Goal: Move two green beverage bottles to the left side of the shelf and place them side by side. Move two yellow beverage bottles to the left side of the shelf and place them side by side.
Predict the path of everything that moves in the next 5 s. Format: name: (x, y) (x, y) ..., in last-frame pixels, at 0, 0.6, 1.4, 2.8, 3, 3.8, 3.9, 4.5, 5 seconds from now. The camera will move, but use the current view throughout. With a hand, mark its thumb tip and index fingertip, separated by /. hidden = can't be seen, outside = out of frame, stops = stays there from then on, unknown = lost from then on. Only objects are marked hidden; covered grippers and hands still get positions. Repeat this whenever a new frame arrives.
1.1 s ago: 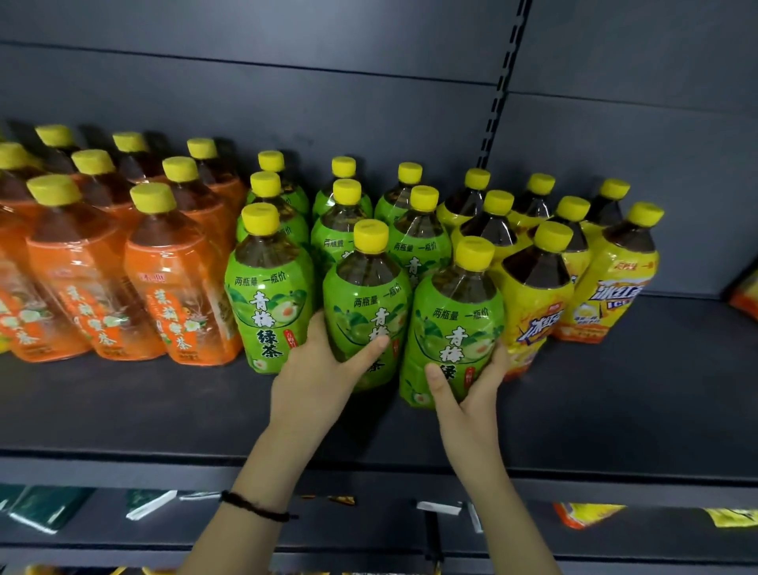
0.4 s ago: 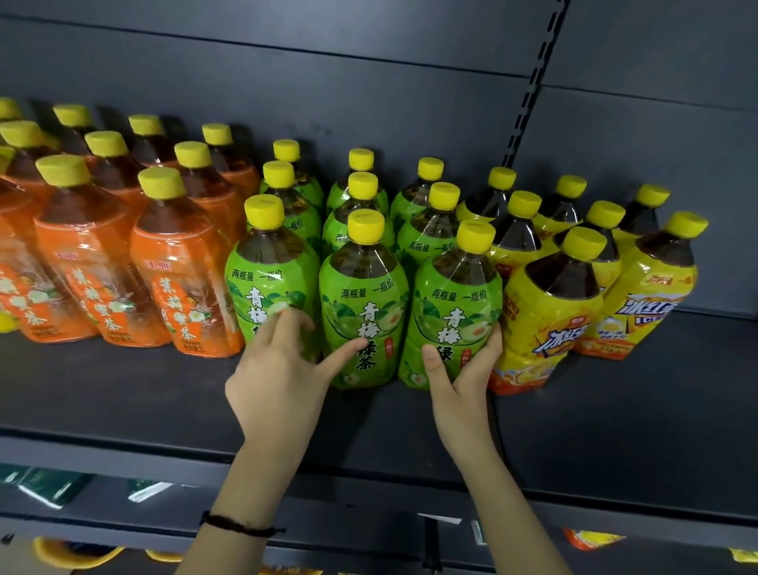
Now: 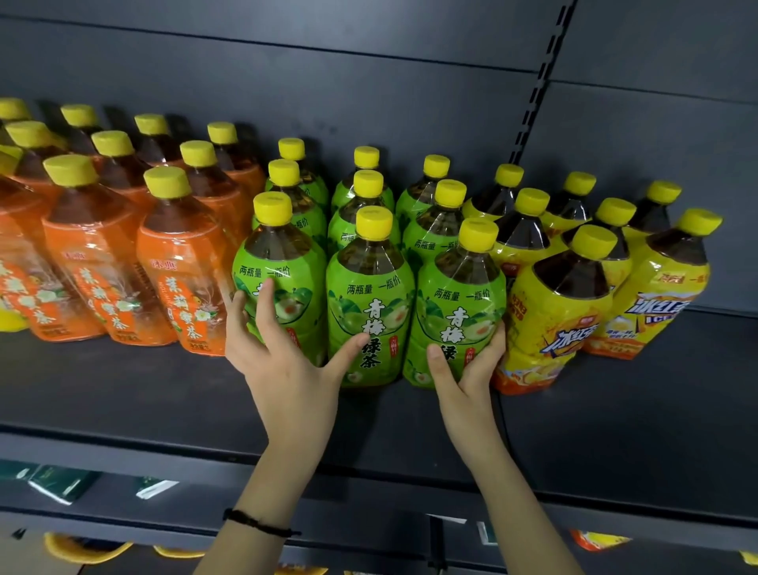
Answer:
yellow iced tea bottle: (553, 314) (553, 314) (538, 319) (499, 319) stops
left hand: (364, 330)/(270, 285) (334, 375)/(313, 352) (359, 369)/(322, 330) outside outside outside outside outside outside
right hand: (426, 348)/(496, 305) (461, 353)/(486, 328) (501, 337)/(573, 327) outside outside outside outside outside outside

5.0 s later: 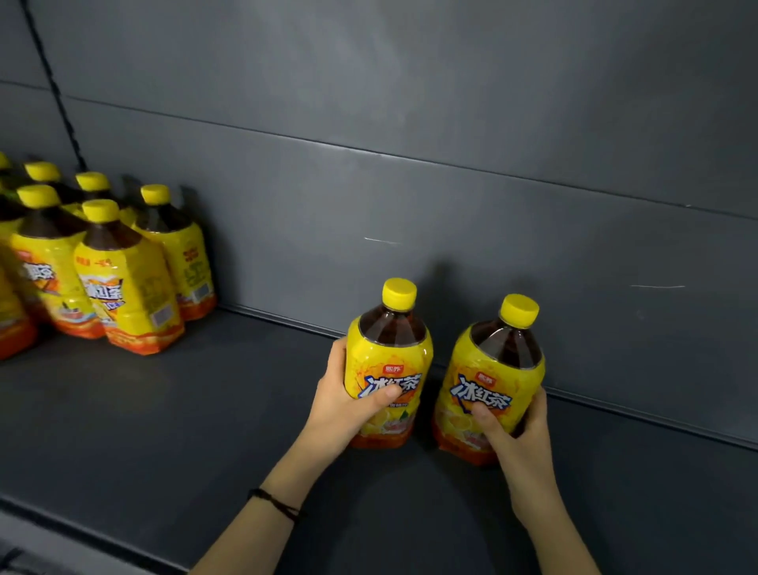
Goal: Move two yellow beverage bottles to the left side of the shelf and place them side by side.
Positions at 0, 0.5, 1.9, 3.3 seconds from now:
yellow iced tea bottle: (387, 370) (112, 371) (13, 309) (18, 302)
yellow iced tea bottle: (489, 384) (303, 379) (107, 330) (114, 324)
left hand: (402, 393)/(374, 343) (76, 389)/(101, 341) outside outside
right hand: (471, 410)/(510, 369) (251, 407)/(314, 355) (17, 349)/(97, 309) (27, 337)/(96, 317)

